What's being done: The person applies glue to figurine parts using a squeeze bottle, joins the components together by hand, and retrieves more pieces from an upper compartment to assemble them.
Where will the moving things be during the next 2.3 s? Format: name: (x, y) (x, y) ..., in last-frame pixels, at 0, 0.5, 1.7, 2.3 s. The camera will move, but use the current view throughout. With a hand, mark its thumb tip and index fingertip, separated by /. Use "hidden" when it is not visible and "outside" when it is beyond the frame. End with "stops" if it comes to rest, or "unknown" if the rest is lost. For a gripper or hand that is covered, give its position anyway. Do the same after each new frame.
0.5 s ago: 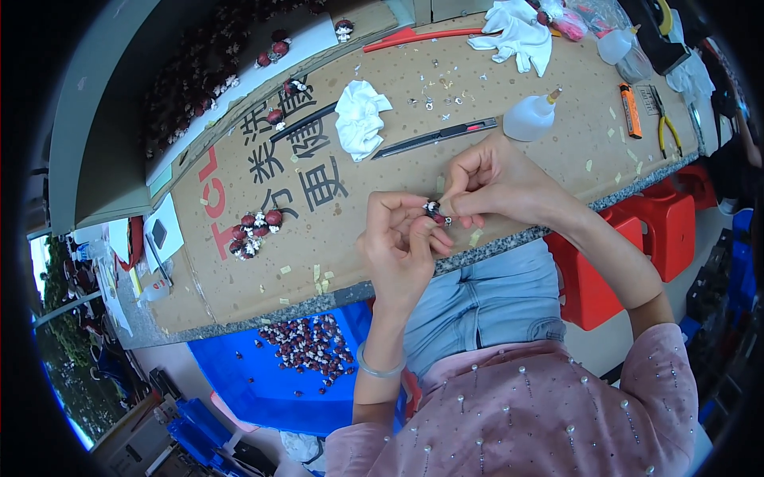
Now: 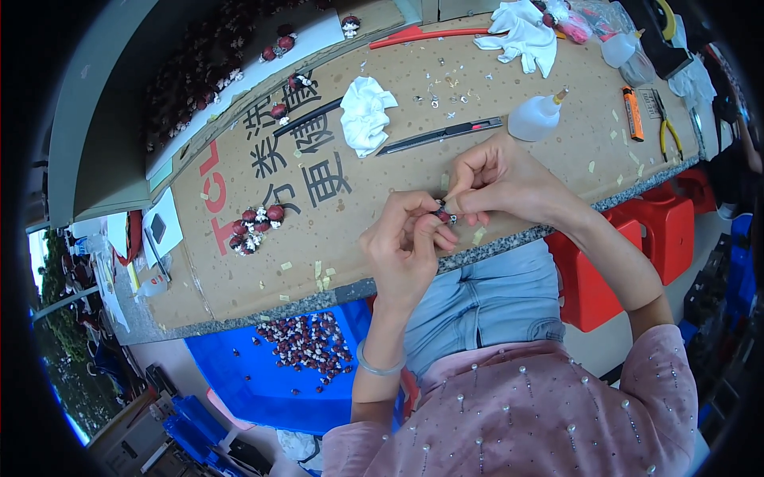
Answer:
left hand: (429, 211)/(434, 207) (430, 206)/(422, 188) (431, 211)/(431, 200) (430, 209)/(426, 193)

